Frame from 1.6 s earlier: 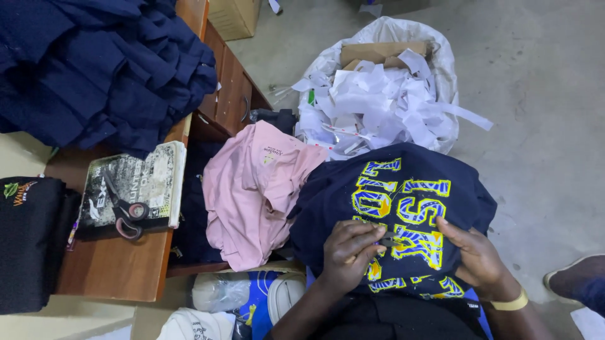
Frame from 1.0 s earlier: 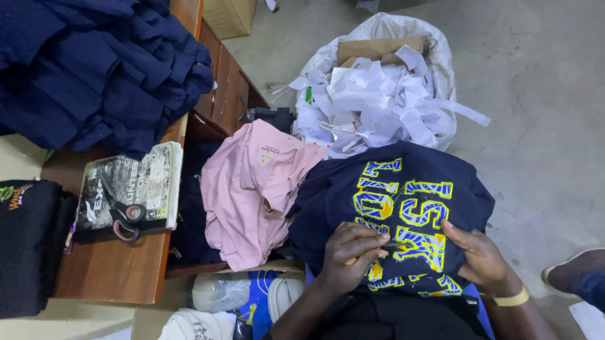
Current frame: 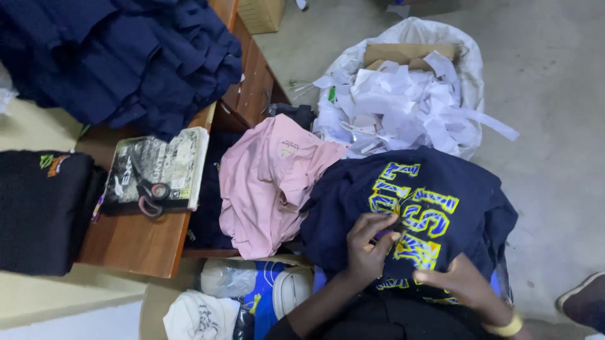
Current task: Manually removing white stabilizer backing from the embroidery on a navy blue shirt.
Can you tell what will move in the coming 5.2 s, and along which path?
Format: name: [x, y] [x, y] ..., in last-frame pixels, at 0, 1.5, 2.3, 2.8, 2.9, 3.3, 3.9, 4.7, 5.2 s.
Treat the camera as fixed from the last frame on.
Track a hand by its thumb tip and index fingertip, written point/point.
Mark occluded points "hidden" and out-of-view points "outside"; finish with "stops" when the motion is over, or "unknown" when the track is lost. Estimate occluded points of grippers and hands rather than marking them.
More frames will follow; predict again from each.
navy shirt with yellow embroidered lettering: [405, 215] [426, 215] [423, 215] [422, 216] [421, 214] [417, 212] [415, 215] [414, 213] [417, 210]
small thread snips: [391, 227] [390, 229] [399, 249] [400, 247] [400, 247] [409, 239] [412, 247] [415, 249] [414, 253]
left hand: [398, 233]/[394, 218] [391, 234]/[392, 221] [401, 252]/[395, 241] [400, 249]/[397, 239] [398, 248]/[399, 240] [409, 245]/[407, 231] [414, 248]/[414, 238] [414, 252]/[415, 241] [410, 254]/[415, 243]
right hand: [416, 272]/[412, 247] [477, 242]/[442, 232] [478, 234]/[441, 226] [480, 238]/[447, 228] [478, 240]/[450, 228] [457, 272]/[470, 237] [458, 247]/[442, 229] [459, 264]/[470, 230] [461, 263]/[466, 228]

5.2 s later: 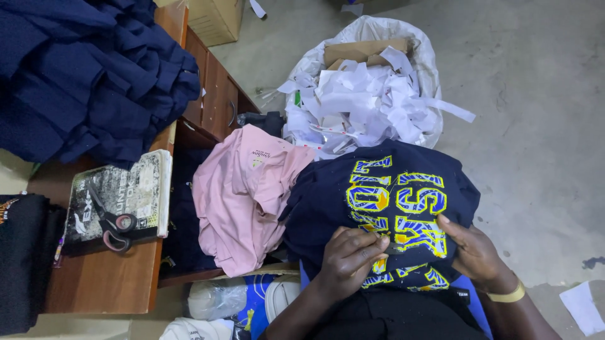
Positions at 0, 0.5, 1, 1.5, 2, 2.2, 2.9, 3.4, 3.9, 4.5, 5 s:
small thread snips: [388, 248] [388, 250] [389, 249] [388, 251] [397, 254] [401, 254] [400, 248] [402, 255] stops
left hand: [385, 249]/[387, 239] [388, 254]/[388, 241] [387, 252]/[387, 241] [382, 251]/[389, 245] [396, 257]/[394, 244] [402, 259]/[399, 246] [397, 252]/[400, 242] [400, 257]/[400, 246] stops
right hand: [436, 249]/[436, 216] [443, 219]/[420, 213] [441, 222]/[418, 208] [442, 234]/[426, 212] [440, 233]/[429, 212] [430, 224]/[427, 201] [427, 230]/[426, 199] [429, 225]/[430, 202] [430, 223]/[427, 207] [430, 224]/[427, 198] [429, 228]/[425, 202]

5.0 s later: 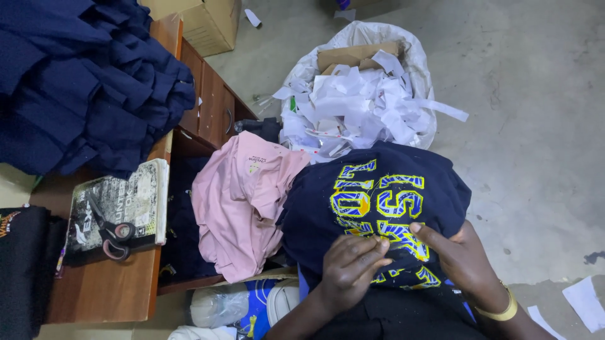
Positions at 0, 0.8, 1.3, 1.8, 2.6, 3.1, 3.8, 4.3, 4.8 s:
small thread snips: [389, 252] [382, 242] [382, 240] [383, 238] [386, 241] [396, 259] stops
left hand: [389, 256]/[386, 244] [380, 250]/[396, 247] [380, 252]/[396, 249] [381, 248]/[397, 246] [385, 252]/[399, 250] [392, 263]/[393, 252] [390, 260]/[401, 254] [396, 261]/[402, 254] [397, 263]/[396, 250]
right hand: [412, 223]/[409, 199] [404, 230]/[397, 210] [405, 227]/[400, 210] [403, 229]/[394, 213] [405, 228]/[395, 215] [403, 217]/[399, 213] [405, 216]/[401, 221] [405, 220]/[416, 232] [424, 237]/[415, 217]

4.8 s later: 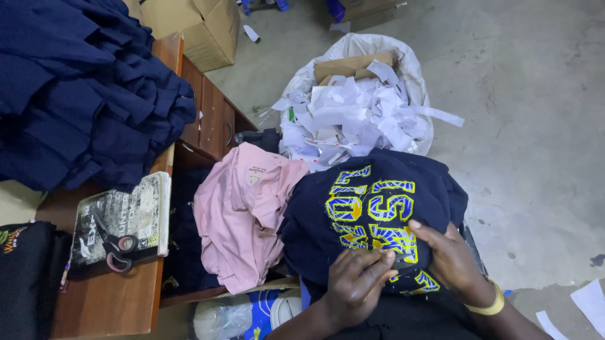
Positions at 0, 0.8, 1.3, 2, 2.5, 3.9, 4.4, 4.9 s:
navy shirt with yellow embroidered lettering: [369, 212] [374, 214] [374, 218] [375, 219] [374, 220] [387, 233] stops
small thread snips: [394, 264] [353, 229] [374, 244] [376, 245] [334, 230] [357, 244] stops
left hand: [394, 267]/[392, 254] [357, 231]/[352, 218] [377, 246]/[373, 237] [377, 250]/[371, 237] [341, 226]/[337, 213] [356, 246]/[354, 236] stops
right hand: [422, 242]/[412, 222] [430, 219]/[410, 206] [432, 225]/[412, 211] [425, 234]/[409, 210] [416, 246]/[405, 217] [415, 264]/[402, 225] [413, 267]/[402, 225] [412, 263]/[403, 236]

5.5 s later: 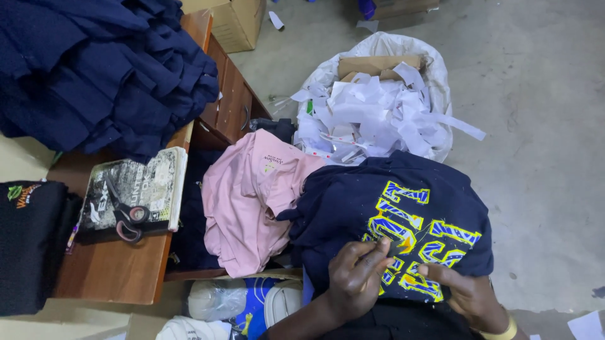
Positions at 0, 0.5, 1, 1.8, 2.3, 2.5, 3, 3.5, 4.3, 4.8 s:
small thread snips: [389, 250] [388, 251] [391, 248] [388, 256] [386, 256] [380, 251] [386, 255] [385, 257] [383, 256] [377, 248]
right hand: [422, 273]/[421, 254] [413, 273]/[414, 253] [417, 271]/[416, 237] [431, 283]/[428, 266] [429, 257]/[424, 236] [429, 258]/[427, 236] [428, 258]/[427, 234] [425, 268]/[426, 239] [425, 270]/[426, 241] [419, 276]/[420, 245]

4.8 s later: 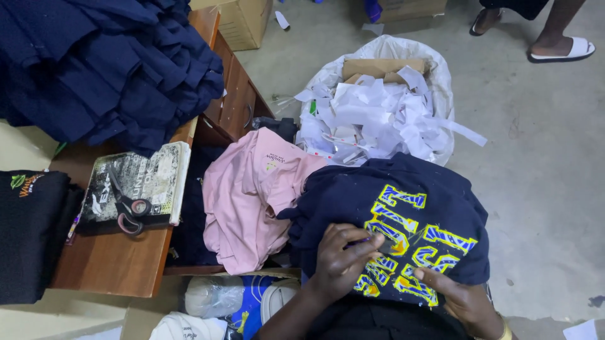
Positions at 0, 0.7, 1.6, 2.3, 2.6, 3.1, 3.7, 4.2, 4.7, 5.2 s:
navy shirt with yellow embroidered lettering: [400, 236] [395, 240] [395, 237] [385, 235] [383, 237] [386, 237] [387, 235] [387, 233] [392, 237] [393, 240]
small thread snips: [377, 245] [385, 241] [388, 241] [384, 253] [375, 246] [377, 244] [378, 247] [382, 248] [364, 242] [369, 244]
left hand: [378, 247]/[382, 240] [381, 247]/[384, 233] [384, 244]/[387, 236] [387, 255]/[376, 241] [379, 249]/[366, 236] [380, 250]/[370, 237] [381, 252]/[370, 240] [384, 251]/[378, 240] [365, 245]/[364, 236] [372, 246]/[372, 240]
right hand: [418, 274]/[419, 245] [416, 273]/[414, 243] [413, 268]/[411, 230] [400, 257]/[386, 243] [398, 259]/[388, 235] [401, 260]/[388, 239] [403, 259]/[387, 238] [403, 286]/[404, 259] [423, 264]/[405, 240] [422, 267]/[407, 238]

